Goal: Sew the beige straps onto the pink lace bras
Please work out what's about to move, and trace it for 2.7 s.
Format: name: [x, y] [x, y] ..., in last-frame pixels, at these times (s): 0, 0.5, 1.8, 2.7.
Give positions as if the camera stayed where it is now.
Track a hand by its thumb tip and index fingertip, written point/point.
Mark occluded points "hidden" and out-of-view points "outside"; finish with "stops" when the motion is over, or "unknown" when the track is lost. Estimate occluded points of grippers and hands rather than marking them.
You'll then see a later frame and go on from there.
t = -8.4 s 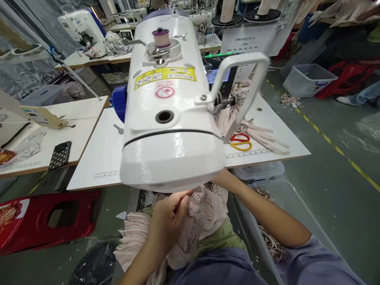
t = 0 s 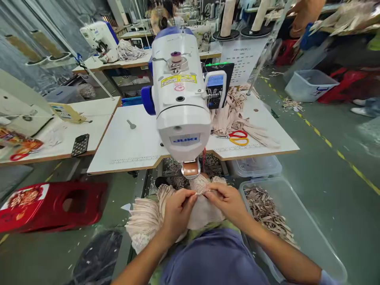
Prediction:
pink lace bra: [203, 206] [200, 204] [197, 193] [194, 193]
right hand: [206, 190]/[203, 193] [203, 196]/[203, 202] [186, 169]/[188, 170] [198, 173]/[193, 171]

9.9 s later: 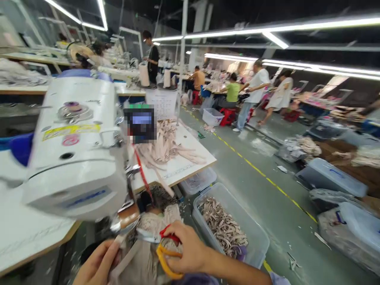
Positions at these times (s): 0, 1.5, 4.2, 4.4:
pink lace bra: hidden [147, 259] hidden [138, 255]
red and yellow scissors: [163, 245] [157, 243] [155, 236] [153, 241]
right hand: [172, 257]/[167, 232] [165, 250]/[157, 236] [155, 262]/[152, 234] [166, 248]/[159, 227]

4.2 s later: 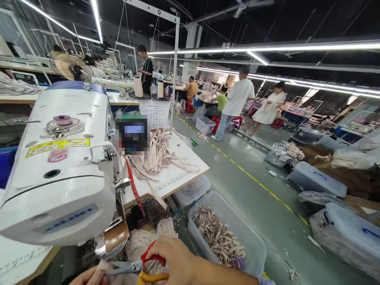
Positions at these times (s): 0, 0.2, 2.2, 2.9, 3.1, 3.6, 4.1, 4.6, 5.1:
pink lace bra: hidden outside [147, 276] [146, 259] [144, 247] [141, 244] [141, 246] [139, 252] [141, 244]
red and yellow scissors: [144, 268] [142, 274] [163, 177] [155, 179] stops
right hand: outside/[141, 264] [157, 282]/[150, 255] [158, 195]/[158, 195] [134, 218]/[138, 220] [129, 212]/[129, 213] [127, 210]/[134, 210] [127, 210]/[127, 214] [124, 212]/[121, 211] unknown

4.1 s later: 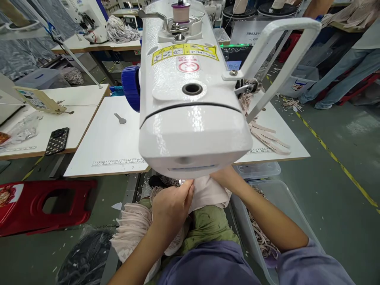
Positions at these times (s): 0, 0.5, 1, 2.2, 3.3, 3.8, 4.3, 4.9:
pink lace bra: [207, 194] [202, 195] [208, 193] [203, 205] [204, 192] [205, 190] [200, 223] [199, 216]
beige strap: hidden hidden hidden [213, 179] [213, 197] [219, 203] [204, 208] [219, 171]
left hand: [191, 186]/[191, 182] [184, 188]/[185, 182] [193, 185]/[195, 182] [193, 197]/[193, 190] unknown
right hand: [198, 159]/[198, 163] [195, 159]/[192, 157] unknown

